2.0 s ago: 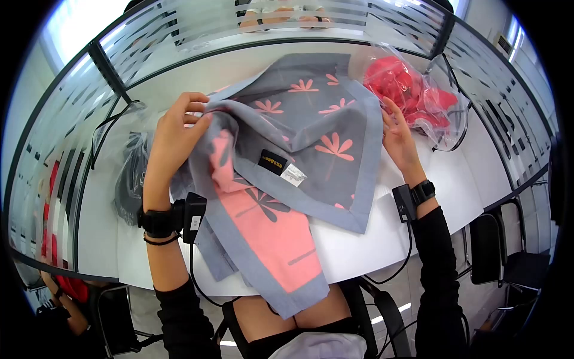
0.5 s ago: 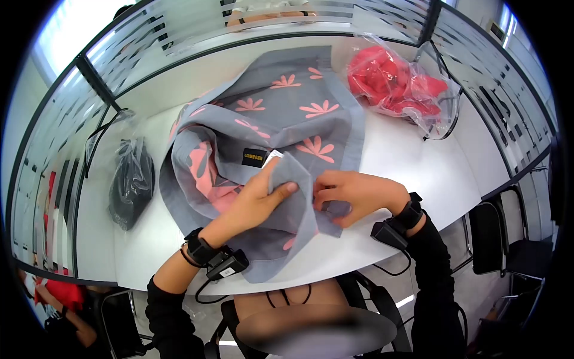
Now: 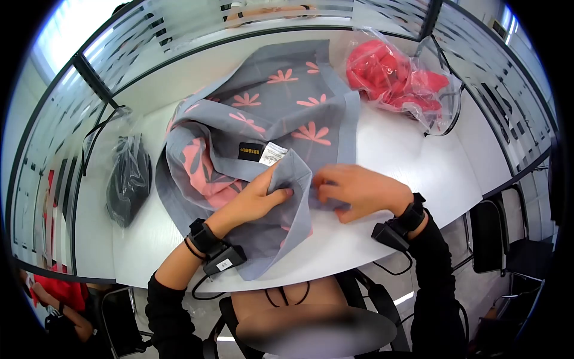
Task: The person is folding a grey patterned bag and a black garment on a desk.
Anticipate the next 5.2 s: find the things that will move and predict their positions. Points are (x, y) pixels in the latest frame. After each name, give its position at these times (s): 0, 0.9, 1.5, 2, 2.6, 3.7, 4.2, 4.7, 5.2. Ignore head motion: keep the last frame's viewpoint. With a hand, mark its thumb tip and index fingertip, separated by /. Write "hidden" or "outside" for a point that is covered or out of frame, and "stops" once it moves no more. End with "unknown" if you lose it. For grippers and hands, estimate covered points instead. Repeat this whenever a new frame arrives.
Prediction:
grey cloth with pink flower pattern: (258, 153) (259, 154) (262, 151) (262, 149) (262, 150) (260, 146) (280, 151) stops
left hand: (291, 190)/(296, 166) (319, 210)/(315, 200) (312, 179)/(307, 172) (312, 185)/(308, 181) (313, 189)/(309, 179) (304, 200)/(297, 191) (242, 164)/(239, 160) (241, 163)/(234, 167) (242, 149)/(235, 151)
right hand: (341, 214)/(328, 199) (329, 174)/(330, 159) (330, 189)/(343, 184) (334, 188)/(334, 186) (332, 188)/(327, 186) (325, 190)/(324, 173) (401, 105)/(406, 99) (396, 108)/(402, 101) (390, 110)/(397, 104)

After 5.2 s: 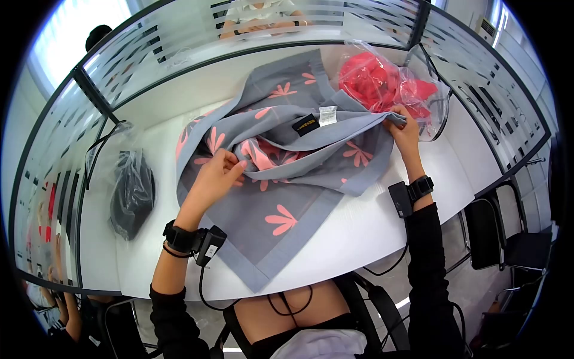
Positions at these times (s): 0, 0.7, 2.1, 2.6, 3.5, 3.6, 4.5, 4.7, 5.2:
grey cloth with pink flower pattern: (278, 162) (279, 158) (317, 130) (364, 122) (166, 125) (37, 229) (303, 185) (299, 189) (301, 190)
left hand: (244, 163)/(238, 164) (251, 166)/(251, 149) (69, 102)/(84, 80) (50, 119)/(66, 83) unknown
right hand: (381, 120)/(388, 114) (384, 124)/(389, 116) outside unknown

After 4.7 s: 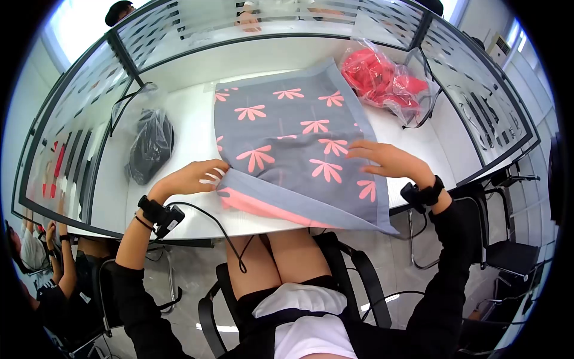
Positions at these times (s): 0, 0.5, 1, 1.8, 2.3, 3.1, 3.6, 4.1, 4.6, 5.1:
grey cloth with pink flower pattern: (298, 148) (300, 150) (284, 146) (264, 164) (268, 162) (282, 165) (287, 166) (289, 164) (284, 162) (281, 169)
left hand: (214, 189)/(227, 172) (232, 198)/(238, 179) (212, 205)/(209, 190) (171, 243)/(164, 244) (178, 239)/(180, 219) (201, 263)/(208, 243) (195, 235)/(193, 227) (195, 219)/(196, 216) (199, 220)/(197, 212) (191, 221)/(187, 217)
right hand: (364, 171)/(351, 157) (302, 149)/(278, 136) (261, 139)/(233, 128) (252, 129)/(231, 114) (294, 169)/(290, 173) (347, 246)/(343, 235) (378, 237)/(383, 210) (377, 216)/(386, 205) (368, 208)/(370, 190) (370, 203)/(377, 196)

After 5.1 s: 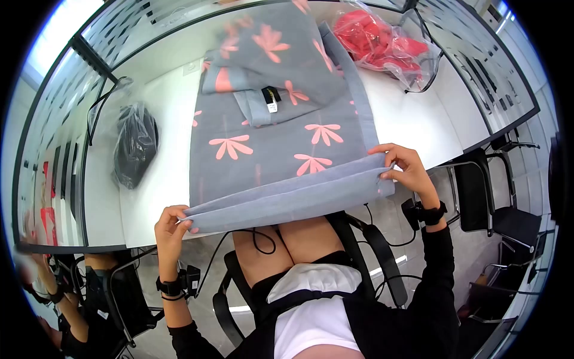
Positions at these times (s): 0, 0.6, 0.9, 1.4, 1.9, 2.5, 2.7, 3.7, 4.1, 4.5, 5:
grey cloth with pink flower pattern: (280, 148) (281, 150) (279, 152) (283, 141) (285, 133) (274, 119) (275, 123) (262, 134) (256, 128) (253, 128) (237, 164)
grey cloth with pink flower pattern: (274, 65) (274, 65) (274, 65) (274, 65) (269, 57) (421, 51) stops
left hand: (190, 221)/(185, 217) (209, 235)/(205, 218) (197, 226)/(193, 217) (199, 182)/(198, 174) (200, 183)/(198, 180) (199, 184)/(195, 183) (201, 192)/(195, 195) (170, 119)/(164, 128) (170, 116)/(166, 126) (175, 130)/(172, 113) (216, 233)/(196, 218)
right hand: (383, 178)/(390, 169) (385, 193)/(393, 181) (388, 173)/(397, 161) (329, 102)/(305, 61) (299, 52)/(275, 43) (394, 88)/(392, 63) (358, 162)/(346, 132) (313, 67)/(312, 57) (300, 62)/(305, 52) (306, 61)/(309, 51) (319, 223)/(293, 187)

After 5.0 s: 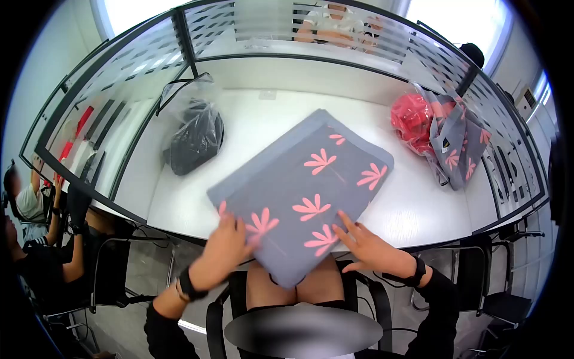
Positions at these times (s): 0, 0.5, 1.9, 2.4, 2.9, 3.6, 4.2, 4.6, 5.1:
grey cloth with pink flower pattern: (303, 193) (309, 200) (313, 213) (65, 297) (128, 123) stops
grey cloth with pink flower pattern: (457, 139) (457, 139) (457, 139) (457, 139) (457, 139) (459, 137) (464, 72) (363, 168) (374, 185)
left hand: (253, 245)/(240, 226) (234, 246)/(255, 238) (276, 221)/(279, 218) (96, 330)/(74, 328) (109, 195)/(110, 189) (179, 183)/(185, 184) (302, 138)/(308, 136) (313, 150)/(319, 150) (352, 228)/(359, 208)
right hand: (346, 263)/(337, 226) (364, 247)/(351, 233) (363, 202)/(356, 198) (374, 191)/(368, 193) (364, 219)/(356, 219) (439, 150)/(451, 141) (495, 69)/(472, 54) (354, 197)/(341, 184) (369, 174)/(365, 177)

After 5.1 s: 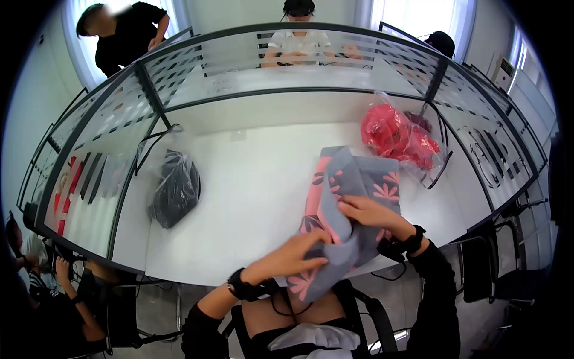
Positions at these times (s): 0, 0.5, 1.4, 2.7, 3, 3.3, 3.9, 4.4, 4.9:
grey cloth with pink flower pattern: (345, 215) (343, 157) (292, 238) (290, 232) (288, 209) (275, 126) (294, 308) (286, 248) (295, 247)
left hand: (324, 263)/(329, 243) (263, 177)/(253, 146) (299, 311)/(306, 304) (241, 303)/(240, 277) (202, 199)/(206, 187) (95, 64)/(90, 32) (180, 353)/(178, 335) (204, 224)/(202, 211) (198, 200)/(194, 198)
right hand: (337, 207)/(337, 208) (398, 74)/(392, 77) (391, 212)/(392, 196) (374, 269)/(362, 249) (387, 174)/(380, 163) (474, 65)/(475, 42) (448, 308)/(442, 286) (369, 204)/(375, 200) (384, 207)/(387, 202)

